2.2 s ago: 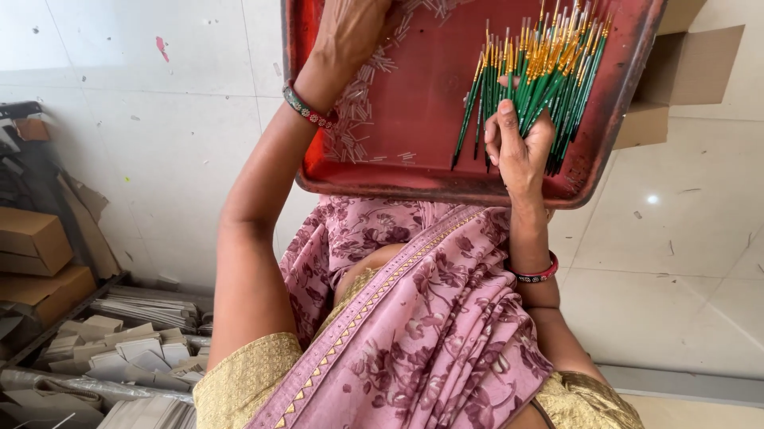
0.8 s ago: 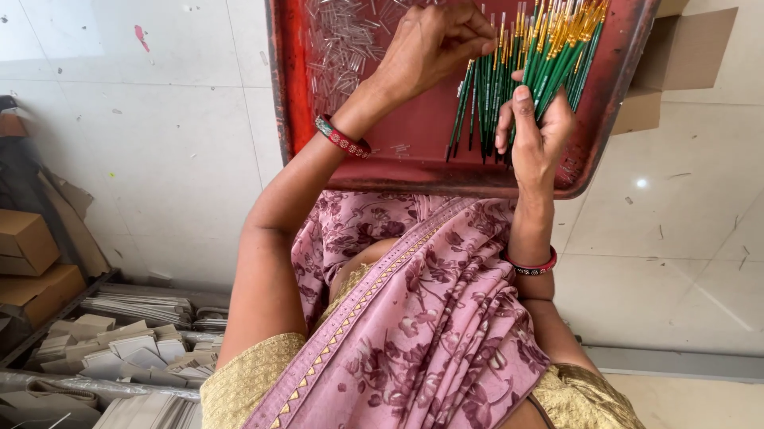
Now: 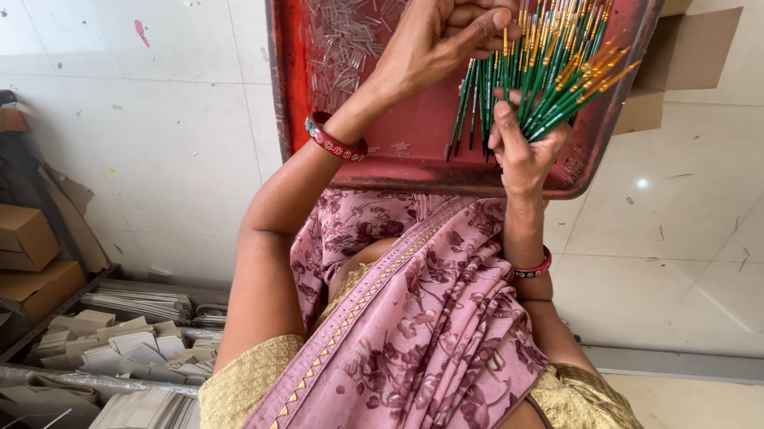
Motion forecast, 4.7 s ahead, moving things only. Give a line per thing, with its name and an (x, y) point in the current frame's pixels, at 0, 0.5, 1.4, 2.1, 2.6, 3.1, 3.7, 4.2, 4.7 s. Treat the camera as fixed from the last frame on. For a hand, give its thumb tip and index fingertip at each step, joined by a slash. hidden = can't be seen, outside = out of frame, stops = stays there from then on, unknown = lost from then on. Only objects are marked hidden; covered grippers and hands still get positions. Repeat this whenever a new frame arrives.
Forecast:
bunch of green paintbrushes: (554, 101) (548, 84) (521, 82) (554, 96) (520, 81) (510, 102) (514, 92) (540, 83) (544, 101)
left hand: (496, 17)/(509, 9) (491, 37)/(489, 22) (492, 26)/(490, 17) (482, 10)/(503, 14) (482, 21)/(478, 18) unknown
right hand: (503, 102)/(502, 97) (518, 87)/(507, 78) (501, 86)/(499, 81) (502, 102)/(499, 98) (504, 83)/(500, 78) (499, 109)/(482, 111) (499, 100)/(482, 97) (518, 97)/(495, 88) (496, 111)/(494, 110)

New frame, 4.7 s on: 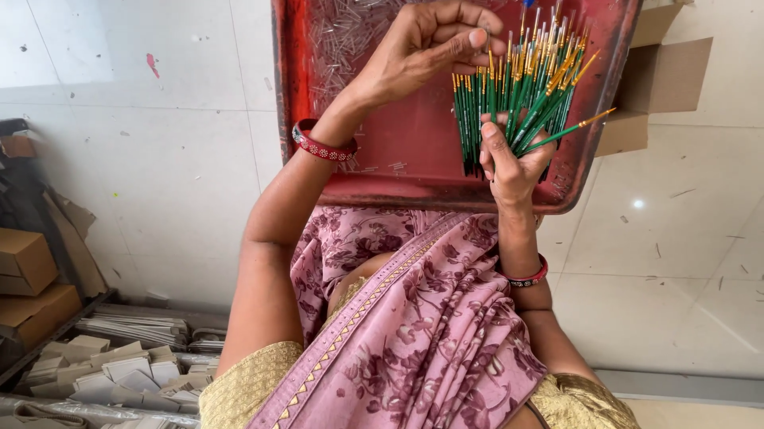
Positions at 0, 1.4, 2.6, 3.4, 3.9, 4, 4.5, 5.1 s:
bunch of green paintbrushes: (535, 113) (533, 112) (497, 112) (530, 92) (527, 100) (527, 100) (534, 111) (520, 99)
left hand: (476, 37)/(494, 26) (488, 45)/(504, 39) (407, 25)/(400, 20) (372, 60)/(383, 49) (430, 65)/(427, 51) (463, 61)/(462, 38) (470, 30)/(490, 24) (471, 41)/(465, 28)
right hand: (491, 123)/(489, 122) (492, 121)/(489, 121) (470, 131)/(463, 118) (522, 104)/(505, 102) (505, 112)/(494, 112) (499, 117)/(492, 119) (495, 126)/(494, 128) (501, 103)/(500, 94)

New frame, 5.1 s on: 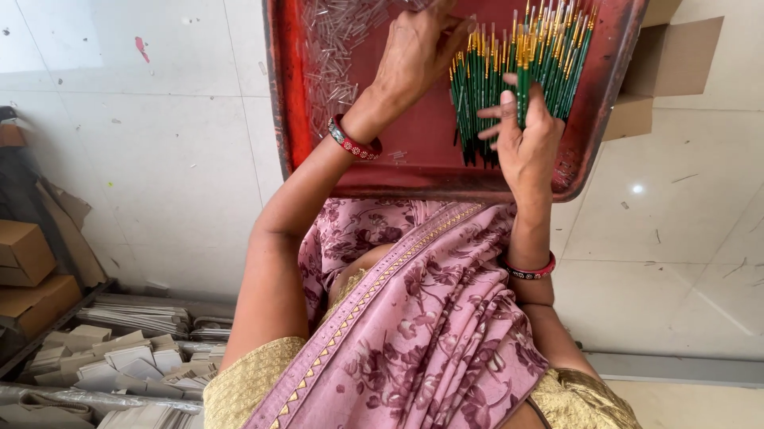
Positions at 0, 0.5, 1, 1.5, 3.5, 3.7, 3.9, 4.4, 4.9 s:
bunch of green paintbrushes: (524, 83) (537, 96) (526, 97) (535, 86) (534, 74) (531, 74) (530, 89) (538, 99) (554, 70)
left hand: (472, 21)/(466, 7) (482, 20)/(503, 11) (493, 36)/(491, 29) (470, 35)/(477, 15) (442, 13)/(440, 7) (450, 23)/(451, 13) (483, 23)/(495, 11) (488, 19)/(512, 9) (485, 34)/(475, 15)
right hand: (505, 88)/(504, 78) (503, 105)/(493, 110) (496, 103)/(495, 105) (517, 97)/(497, 90) (526, 91)/(507, 87) (520, 89)/(501, 88) (502, 100)/(495, 99) (503, 106)/(495, 104) (539, 84)/(527, 67)

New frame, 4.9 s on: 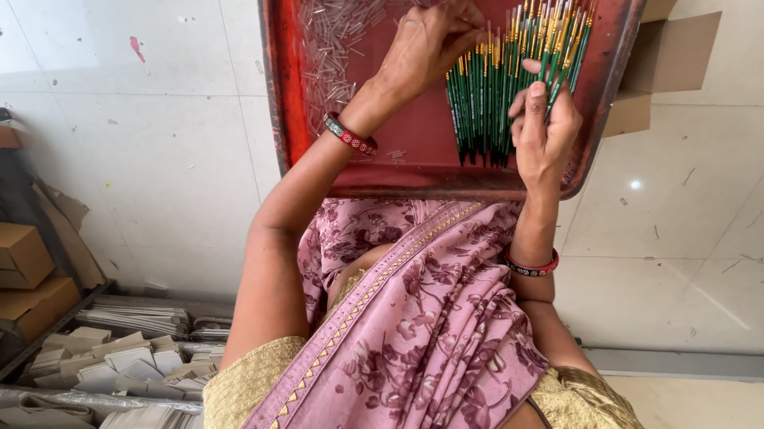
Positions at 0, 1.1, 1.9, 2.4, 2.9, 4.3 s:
bunch of green paintbrushes: (552, 69) (547, 72) (520, 102) (574, 83) (509, 80) hidden
left hand: (482, 33)/(472, 14) (485, 38)/(484, 12) (495, 33)/(505, 38) unknown
right hand: (537, 84)/(524, 66) (534, 79)/(530, 61) (498, 98)/(477, 99) (554, 76)/(562, 69) (508, 88)/(493, 81) (504, 80)/(520, 70)

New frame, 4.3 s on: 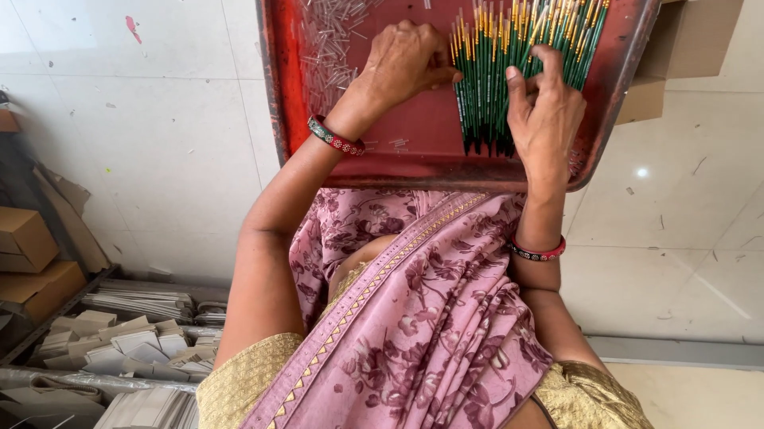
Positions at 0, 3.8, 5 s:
left hand: (460, 76)/(432, 72) (558, 23)/(525, 26) (535, 14)/(492, 12)
right hand: (513, 65)/(529, 54) outside (465, 69)/(472, 86)

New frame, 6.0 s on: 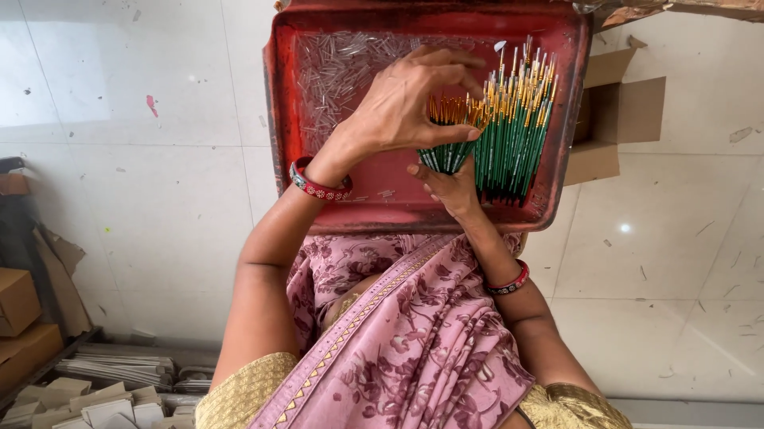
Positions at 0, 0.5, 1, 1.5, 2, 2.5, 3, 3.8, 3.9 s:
bunch of green paintbrushes: (449, 143) (438, 145) (434, 139) (412, 104) (384, 141) (367, 149) (359, 152) (373, 160) (373, 160)
few green paintbrushes with black ends: hidden hidden hidden (468, 321) (284, 384) (296, 387) (307, 388) (394, 297) (363, 346)
left hand: (475, 135)/(471, 85) (469, 135)/(452, 108) (474, 111)/(464, 96) (449, 362)/(492, 362) outside outside outside (403, 403)/outside outside
right hand: (411, 167)/(425, 162) (406, 170)/(420, 161) (406, 170)/(420, 164) (381, 162)/(396, 150) (395, 157)/(409, 146) (428, 161)/(441, 154) (373, 185)/(391, 179) (365, 198)/(387, 199) (364, 197)/(385, 199)

